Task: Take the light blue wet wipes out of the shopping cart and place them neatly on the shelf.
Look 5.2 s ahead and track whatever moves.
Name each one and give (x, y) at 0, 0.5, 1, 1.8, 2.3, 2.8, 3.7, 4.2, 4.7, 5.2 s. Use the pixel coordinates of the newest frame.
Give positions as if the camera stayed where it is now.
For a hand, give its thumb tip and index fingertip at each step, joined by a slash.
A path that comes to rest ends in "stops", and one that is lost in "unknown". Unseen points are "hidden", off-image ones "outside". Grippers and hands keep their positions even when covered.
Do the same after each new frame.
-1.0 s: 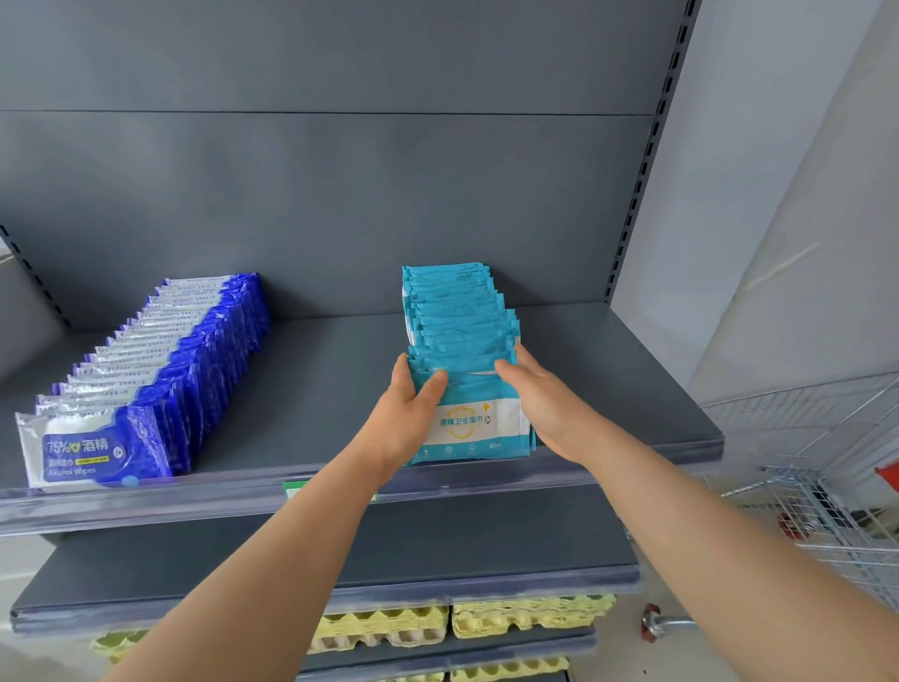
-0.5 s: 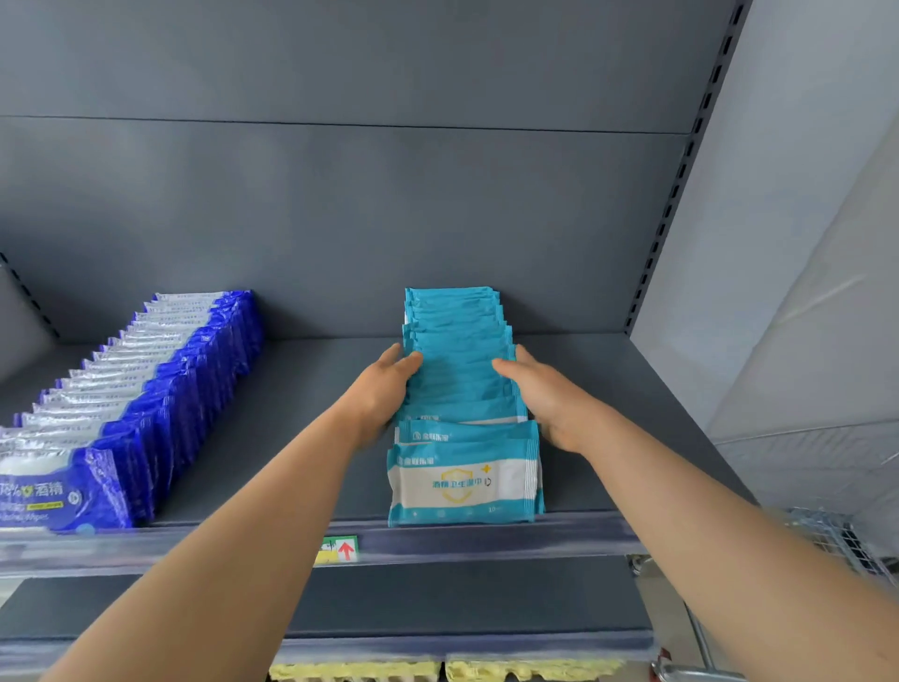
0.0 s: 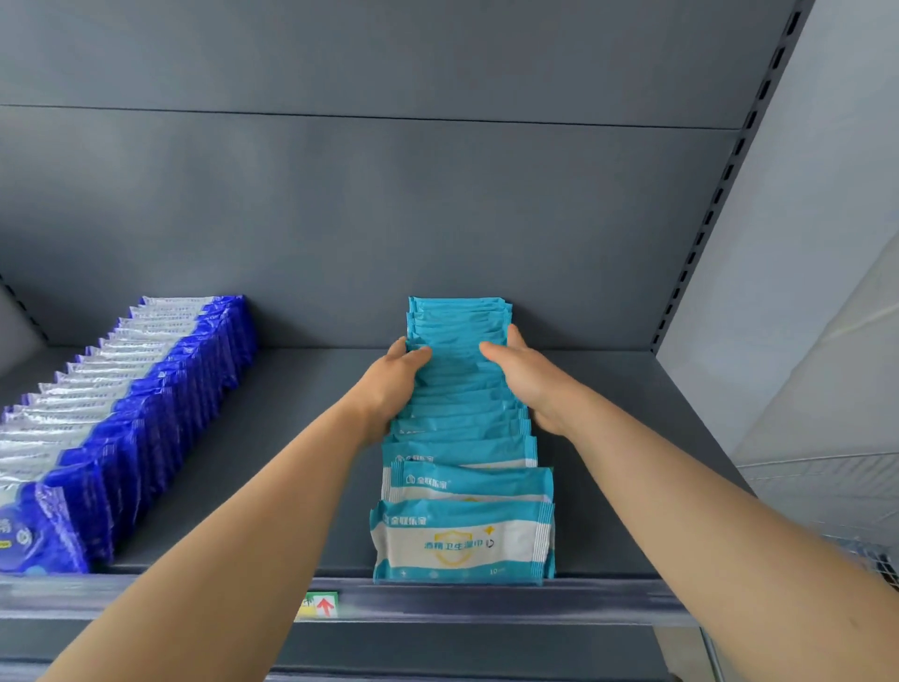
row of light blue wet wipe packs: (461, 429) (460, 428) (460, 441) (459, 443) (457, 448) (457, 448) (464, 430) (466, 430) (450, 435) (448, 443)
left hand: (426, 353)/(437, 350) (412, 334)/(385, 318) (440, 512)/(431, 453) (432, 523)/(410, 462) (411, 527)/(398, 461) (410, 527)/(410, 451) (423, 355)/(415, 353) (429, 340)/(430, 336) (430, 537)/(447, 465) (430, 531)/(430, 459)
right hand: (480, 337)/(509, 323) (498, 344)/(531, 307) (542, 479)/(544, 477) (517, 524)/(499, 446) (496, 515)/(488, 440) (504, 522)/(500, 450) (475, 359)/(524, 331) (471, 339)/(490, 324) (460, 516)/(455, 435) (467, 529)/(473, 444)

